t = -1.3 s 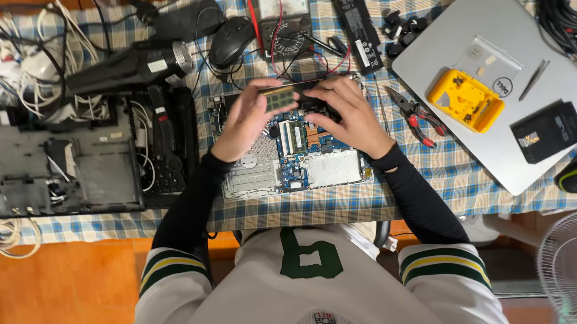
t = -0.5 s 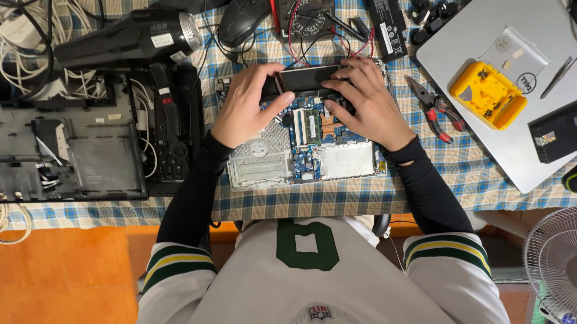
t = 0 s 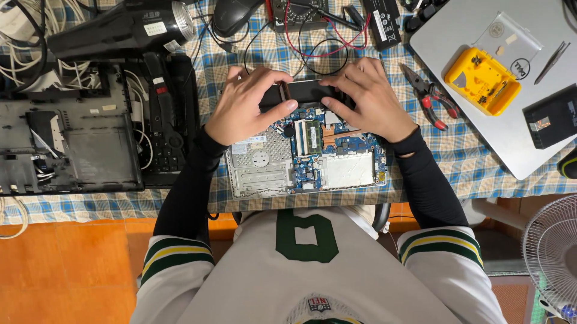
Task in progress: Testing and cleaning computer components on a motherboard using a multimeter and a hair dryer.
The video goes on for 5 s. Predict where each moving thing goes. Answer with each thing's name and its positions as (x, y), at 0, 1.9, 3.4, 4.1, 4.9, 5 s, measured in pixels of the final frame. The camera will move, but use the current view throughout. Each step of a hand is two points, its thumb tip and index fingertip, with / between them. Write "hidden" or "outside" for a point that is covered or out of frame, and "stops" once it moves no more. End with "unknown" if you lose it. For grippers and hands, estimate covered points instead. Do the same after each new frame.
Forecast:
green RAM module: (284, 92) (298, 99) stops
red multimeter probe: (269, 9) (269, 9) (264, 66) (268, 72) stops
black multimeter probe: (339, 20) (371, 8) (370, 68) (335, 99) stops
right hand: (324, 104)/(323, 82) (368, 6)/outside (356, 70)/(359, 67) (321, 102)/(320, 95) (318, 109)/(312, 97) (318, 110)/(312, 96)

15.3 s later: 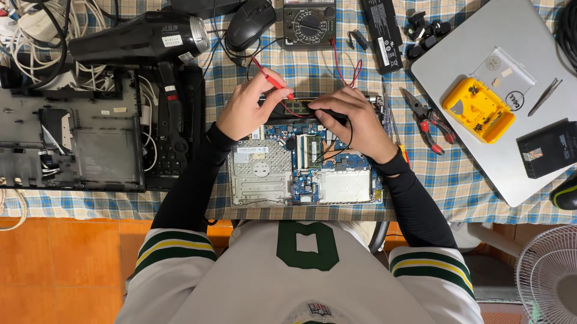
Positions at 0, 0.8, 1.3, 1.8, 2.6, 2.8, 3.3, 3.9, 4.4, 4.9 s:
red multimeter probe: (277, 84) (272, 86) (270, 87) (273, 92) (241, 63) (279, 89) (306, 119) (305, 118) (307, 113) (307, 110)
black multimeter probe: (333, 114) (342, 114) (344, 114) (346, 103) (461, 114) (393, 159) (331, 180) (332, 171) (329, 173) (329, 175)
left hand: (286, 94)/(282, 85) (283, 95)/(278, 88) (281, 95)/(277, 88) (282, 98)/(277, 92) (216, 53)/(215, 32) (276, 86)/(285, 74) (311, 129)/(312, 117) (310, 127)/(312, 114) (311, 123)/(318, 107) (311, 120)/(319, 101)
right hand: (317, 118)/(312, 107) (322, 115)/(324, 110) (327, 113)/(327, 110) (337, 106)/(334, 101) (450, 113)/(441, 106) (388, 159)/(389, 152) (319, 176)/(317, 167) (321, 164)/(319, 153) (318, 167)/(315, 153) (317, 168)/(315, 155)

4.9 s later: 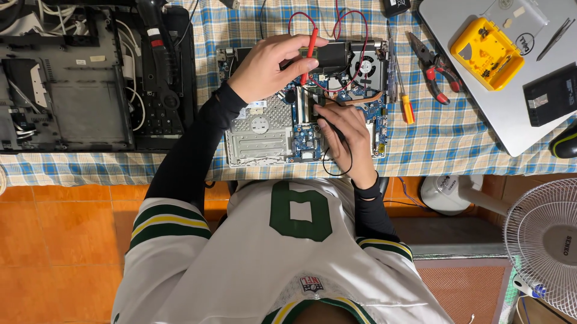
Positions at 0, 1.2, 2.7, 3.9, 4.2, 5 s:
red multimeter probe: (309, 55) (317, 44) (330, 51) stops
black multimeter probe: (334, 129) (329, 121) (322, 131) (331, 141) stops
left hand: (314, 67)/(322, 44) (321, 55)/(326, 29) (330, 67)/(336, 42) (335, 67)/(336, 46) stops
right hand: (320, 122)/(318, 106) (319, 114)/(316, 99) (316, 121)/(315, 104) (320, 130)/(315, 117) (321, 132)/(314, 121) (321, 133)/(315, 122)

